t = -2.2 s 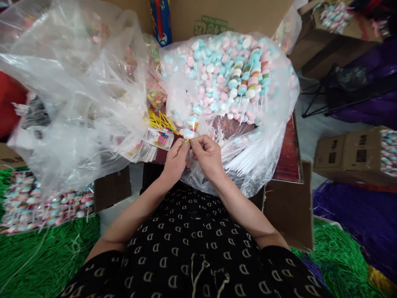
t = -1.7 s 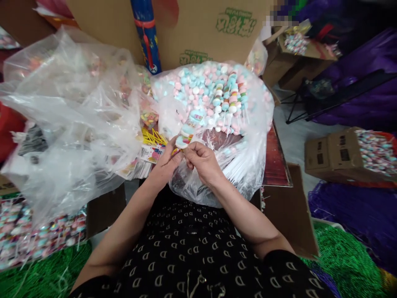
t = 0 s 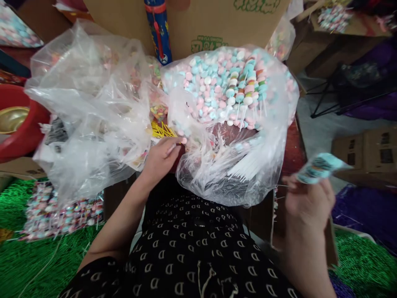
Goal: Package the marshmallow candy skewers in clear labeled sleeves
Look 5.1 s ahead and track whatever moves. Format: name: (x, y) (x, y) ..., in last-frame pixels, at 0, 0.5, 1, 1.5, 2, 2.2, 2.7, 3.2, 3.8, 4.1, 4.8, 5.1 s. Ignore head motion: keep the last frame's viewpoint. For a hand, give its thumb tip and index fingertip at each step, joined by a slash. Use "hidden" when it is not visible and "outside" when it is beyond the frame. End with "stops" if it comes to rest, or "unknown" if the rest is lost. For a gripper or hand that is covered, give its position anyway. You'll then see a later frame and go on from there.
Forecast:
pastel marshmallow skewer: (249, 70) (249, 70) (249, 70) (249, 70) (249, 70) (249, 70) (249, 70) (248, 75) (245, 79) (233, 100) (222, 141) (221, 144)
clear labeled sleeve: hidden (163, 147) (190, 155) (204, 160) (205, 155) (205, 154) (205, 150) (195, 145) (184, 138) (182, 136) (188, 142) (187, 145)
left hand: (179, 149)/(184, 141) (162, 142)/(165, 143) (195, 150)/(201, 149) (200, 156)/(205, 149) (198, 151)/(192, 159) (199, 151)/(192, 160) (200, 151)/(194, 157) (183, 143)/(182, 153) (174, 137)/(174, 149) (174, 135)/(174, 146) (178, 139)/(175, 150) (178, 142)/(175, 151)
right hand: (297, 174)/(306, 178) (311, 201)/(323, 210) (215, 160)/(206, 156) (209, 157)/(207, 161) (219, 148)/(215, 158) (213, 150)/(212, 152) (214, 142)/(216, 160) (245, 78)/(243, 79) (248, 80)/(247, 92) (248, 120)/(244, 124) (249, 150)/(241, 152) (247, 152)/(241, 155)

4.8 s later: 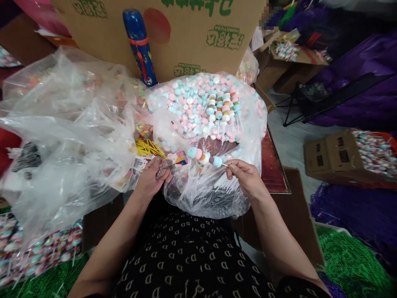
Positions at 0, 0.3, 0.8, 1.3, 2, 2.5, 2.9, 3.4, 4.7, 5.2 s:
pastel marshmallow skewer: (205, 157) (205, 160) (207, 163) (209, 164) (202, 155) (186, 161) (221, 140) (219, 138) (199, 149) (215, 163)
clear labeled sleeve: (173, 160) (173, 162) (175, 164) (178, 164) (189, 168) (191, 168) (194, 168) (194, 169) (196, 172) (181, 167)
left hand: (162, 158)/(162, 168) (163, 161)/(161, 169) (164, 162)/(162, 170) (166, 164)/(166, 169) (181, 168)/(180, 168) (187, 168)/(185, 167) (184, 169)/(182, 169) (186, 170)/(184, 170) (186, 169)/(185, 169) (172, 165)/(170, 164)
right hand: (229, 165)/(224, 166) (228, 166)/(224, 168) (230, 169)/(226, 170) (233, 171)/(228, 171) (225, 170)/(219, 170) (204, 182)/(198, 179) (214, 169)/(212, 168) (217, 163)/(211, 160) (206, 172)/(198, 163) (228, 181)/(219, 181)

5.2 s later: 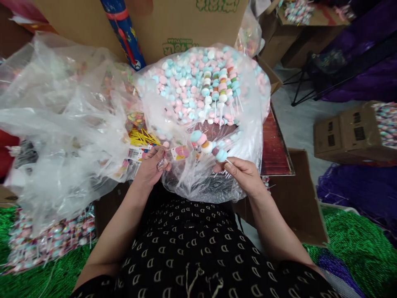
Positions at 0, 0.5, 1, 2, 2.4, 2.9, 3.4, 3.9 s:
pastel marshmallow skewer: (209, 147) (210, 158) (209, 163) (203, 167) (202, 164) (200, 159) (186, 156) (183, 152)
clear labeled sleeve: (176, 154) (180, 154) (189, 160) (191, 166) (190, 162) (188, 155) (169, 145) (168, 141)
left hand: (164, 152)/(164, 152) (168, 151)/(168, 151) (178, 155)/(176, 154) (180, 159)/(180, 158) (179, 154)/(177, 154) (173, 147)/(178, 138) (171, 134)/(175, 130) (174, 134)/(180, 140)
right hand: (224, 165)/(215, 166) (228, 171)/(222, 175) (230, 171)/(223, 171) (227, 164)/(221, 166) (220, 168)/(219, 170) (219, 164)/(218, 165) (203, 169)/(200, 168) (197, 166)/(191, 171)

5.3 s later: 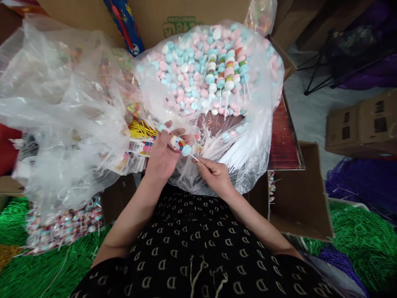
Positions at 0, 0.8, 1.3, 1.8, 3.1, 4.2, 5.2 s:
pastel marshmallow skewer: (176, 141) (177, 146) (172, 145) (174, 145) (178, 128) (185, 126) (196, 134)
clear labeled sleeve: (169, 135) (169, 136) (163, 138) (171, 141) (174, 121) (184, 122) (196, 132)
left hand: (169, 125)/(173, 126) (167, 121)/(173, 123) (155, 118)/(161, 126) (165, 119)/(173, 133) (190, 143)/(188, 129) (196, 142)/(197, 137) (195, 145)/(198, 145)
right hand: (197, 164)/(190, 160) (199, 163)/(195, 167) (193, 167)/(190, 168) (190, 166)/(185, 175) (196, 158)/(191, 165) (192, 160)/(187, 169) (198, 143)/(195, 146)

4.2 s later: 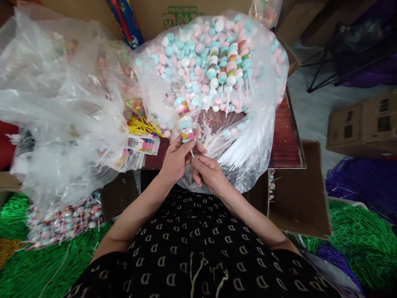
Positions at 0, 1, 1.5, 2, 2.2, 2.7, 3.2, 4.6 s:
pastel marshmallow skewer: (185, 123) (196, 131) (197, 135) (199, 136) (199, 132) (198, 131) (202, 133) (200, 135)
clear labeled sleeve: (184, 118) (196, 129) (197, 133) (199, 134) (199, 131) (198, 129) (203, 131) (200, 134)
left hand: (196, 139)/(197, 134) (195, 142)/(198, 142) (198, 142)/(196, 146) (199, 142)/(192, 154) (197, 139)/(196, 145) (194, 139)/(196, 150) (197, 143)/(200, 135) (199, 148)/(203, 139)
right hand: (192, 157)/(187, 167) (198, 141)/(195, 143) (201, 148)/(197, 148) (201, 153)/(197, 152) (202, 150)/(199, 149) (200, 143)/(196, 143) (203, 147)/(199, 148) (204, 148)/(201, 147)

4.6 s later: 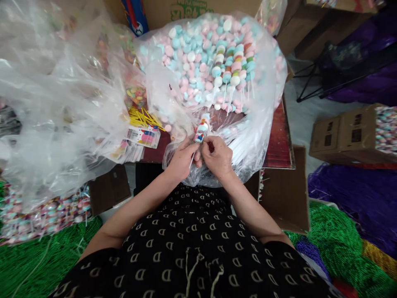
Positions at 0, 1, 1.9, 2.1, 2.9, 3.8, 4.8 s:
pastel marshmallow skewer: (202, 130) (203, 133) (192, 107) (194, 108) (192, 109) (189, 116) (171, 114)
clear labeled sleeve: (202, 129) (203, 132) (191, 109) (193, 110) (192, 111) (189, 115) (170, 113)
left hand: (200, 143)/(204, 134) (201, 143)/(200, 131) (185, 126)/(182, 124) (184, 126)/(183, 126) (187, 139)/(189, 143) (195, 144)/(192, 151) (190, 124)/(191, 146)
right hand: (205, 143)/(202, 142) (205, 149)/(201, 150) (181, 152)/(182, 154) (179, 151)/(182, 154) (200, 137)/(198, 142) (196, 146)/(191, 138) (193, 152)/(189, 157)

